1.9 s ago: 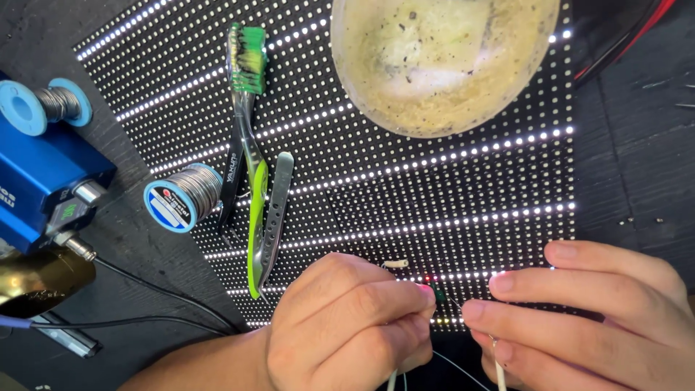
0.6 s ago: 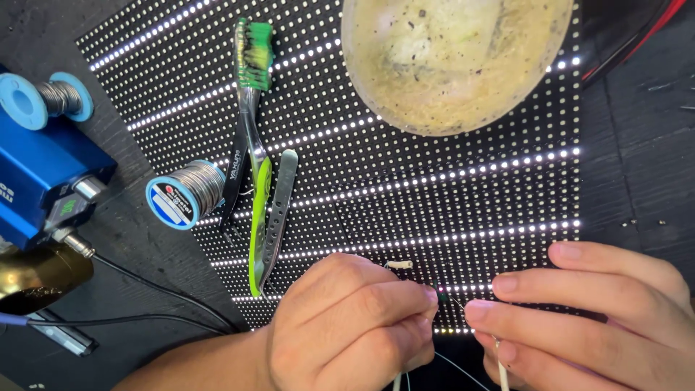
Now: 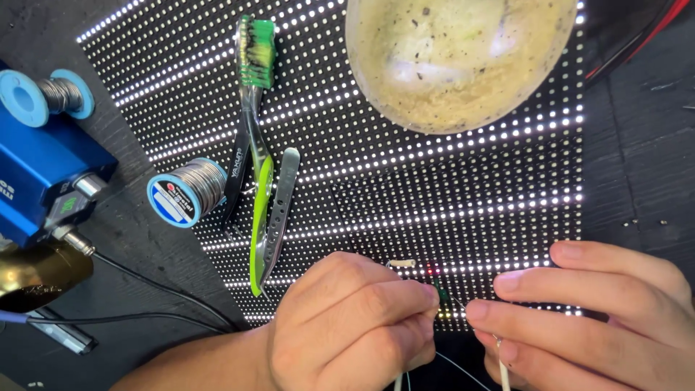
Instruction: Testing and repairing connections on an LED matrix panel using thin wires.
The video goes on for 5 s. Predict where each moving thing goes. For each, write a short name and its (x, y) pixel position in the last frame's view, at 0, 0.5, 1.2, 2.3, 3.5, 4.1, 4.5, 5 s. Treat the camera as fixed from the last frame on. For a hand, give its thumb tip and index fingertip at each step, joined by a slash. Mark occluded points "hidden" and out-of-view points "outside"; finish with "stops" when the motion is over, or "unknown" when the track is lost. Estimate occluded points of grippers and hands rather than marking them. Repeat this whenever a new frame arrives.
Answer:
right hand: (490, 347)/(484, 341) (489, 344)/(483, 341) (488, 344)/(483, 340) (489, 352)/(483, 338) (501, 354)/(490, 347) stops

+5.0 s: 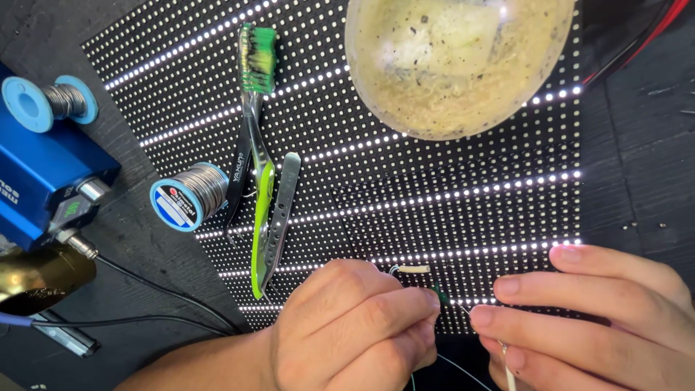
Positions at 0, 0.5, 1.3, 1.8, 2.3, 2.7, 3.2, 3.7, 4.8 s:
white probe wire with needle tip: (509, 373) (507, 372) (460, 379) (424, 384) (419, 380) (417, 376) (402, 376) (412, 376) (498, 384)
left hand: (437, 329)/(410, 334) (437, 330)/(408, 332) (381, 363)/(362, 362) (350, 351)/(323, 379) (340, 346)/(315, 374) (344, 345)/(322, 369) (332, 339)/(312, 370) (341, 338)/(317, 369) (420, 331)/(390, 340)
right hand: (500, 357)/(489, 348) (493, 354)/(490, 346) (452, 358)/(457, 354) (416, 350)/(425, 363) (431, 345)/(416, 344) (430, 336)/(423, 332) (408, 354)/(406, 358) (417, 348)/(416, 355) (487, 389)/(499, 372)

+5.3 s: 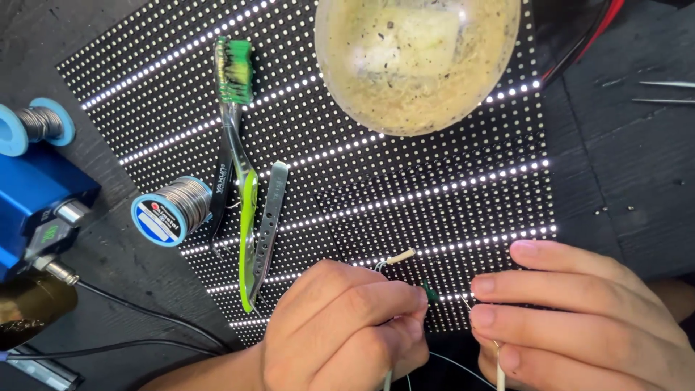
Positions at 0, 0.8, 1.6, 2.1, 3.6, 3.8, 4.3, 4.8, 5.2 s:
white probe wire with needle tip: (388, 381) (393, 376) (391, 377) (392, 374) (322, 382) (265, 388) (232, 386) (228, 377) (228, 374)
white probe wire with needle tip: (501, 369) (501, 367) (501, 369) (503, 369) (493, 383) outside (392, 379) (388, 373) (379, 371)
left hand: (422, 313)/(394, 335) (428, 314)/(403, 324) (430, 319)/(400, 328) (432, 310)/(403, 333) (371, 319)/(347, 349) (310, 330)/(288, 357) (240, 325)/(234, 365) (243, 320)/(231, 358) (241, 318)/(229, 357)
right hand: (501, 376)/(497, 356) (492, 370)/(499, 357) (500, 376)/(498, 357) (501, 373)/(500, 358) (472, 366)/(487, 362) (447, 359)/(453, 361) (376, 331)/(386, 334) (373, 338)/(386, 332) (366, 330)/(377, 335)

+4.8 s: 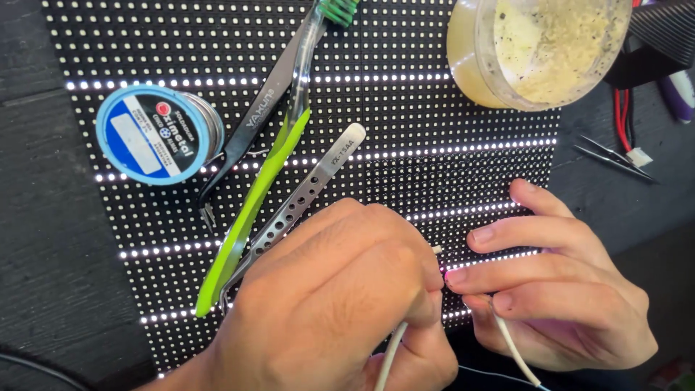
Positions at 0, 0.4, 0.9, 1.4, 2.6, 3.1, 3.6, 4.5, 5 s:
white probe wire with needle tip: (392, 350) (382, 350) (379, 349) (378, 349) (380, 350) outside outside outside (530, 375)
white probe wire with needle tip: (508, 341) (500, 340) (496, 339) (496, 339) (497, 341) outside outside (620, 365) (581, 335)
left hand: (407, 262)/(398, 319) (390, 265)/(388, 320) (381, 265)/(382, 317) (380, 267)/(380, 320) (388, 269)/(388, 319) (512, 374)/(482, 377) outside (564, 308)/(558, 298) (521, 285)/(511, 282)
right hand: (472, 310)/(500, 296) (463, 302)/(496, 298) (461, 310)/(495, 299) (460, 306)/(494, 298) (455, 307)/(492, 298) (522, 374)/(554, 367) outside (556, 307)/(562, 308) (534, 308)/(557, 302)

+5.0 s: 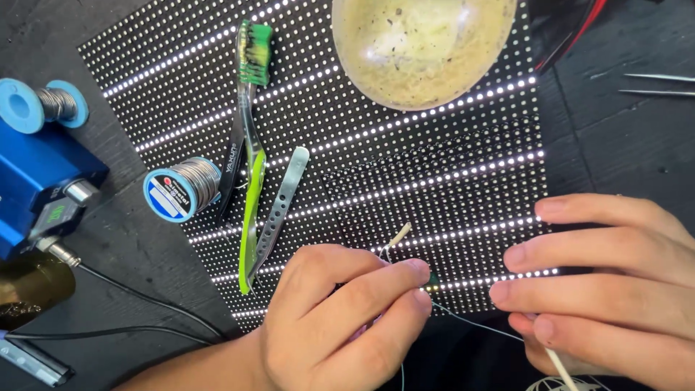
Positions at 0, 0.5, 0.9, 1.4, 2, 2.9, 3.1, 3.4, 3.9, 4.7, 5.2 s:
white probe wire with needle tip: outside (335, 372) (334, 353) hidden hidden hidden hidden hidden outside (395, 351) (392, 335)
white probe wire with needle tip: (558, 364) (541, 356) (542, 356) (517, 363) (483, 390) outside outside hidden outside (599, 384) (514, 350)
left hand: (412, 308)/(415, 301) (394, 297)/(404, 289) (381, 311)/(396, 300) (393, 326)/(386, 321) (421, 380)/(457, 363) outside outside outside outside/(409, 384) (399, 326)/(396, 310) (391, 295)/(388, 300)
right hand: (509, 323)/(528, 320) (505, 322)/(518, 322) (506, 325)/(519, 325) (499, 349)/(488, 327) (476, 380)/(458, 362) outside unknown

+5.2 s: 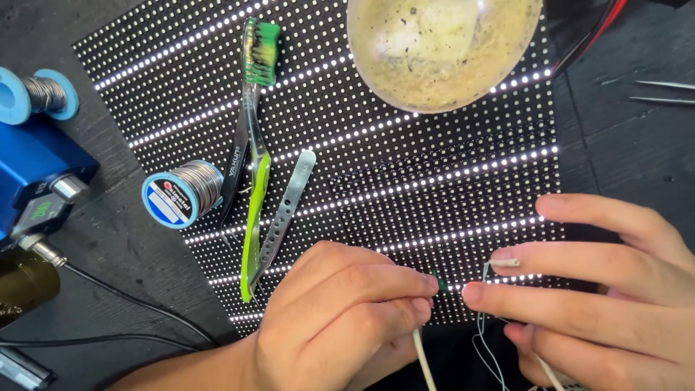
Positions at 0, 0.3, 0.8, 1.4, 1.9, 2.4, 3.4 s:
white probe wire with needle tip: (548, 371) (549, 368) (549, 367) (543, 367) (540, 370) (537, 371) (535, 375)
left hand: (421, 313)/(414, 316) (427, 309)/(419, 314) (427, 306)/(419, 310) (421, 310)/(413, 311) (415, 310)/(408, 314) (413, 319)/(406, 314) (409, 323)/(403, 319)
right hand: (515, 342)/(483, 313) (513, 335)/(477, 301) (514, 338)/(484, 313) (508, 337)/(477, 305) (504, 327)/(473, 308) (504, 348)/(489, 324) (499, 341)/(474, 315)

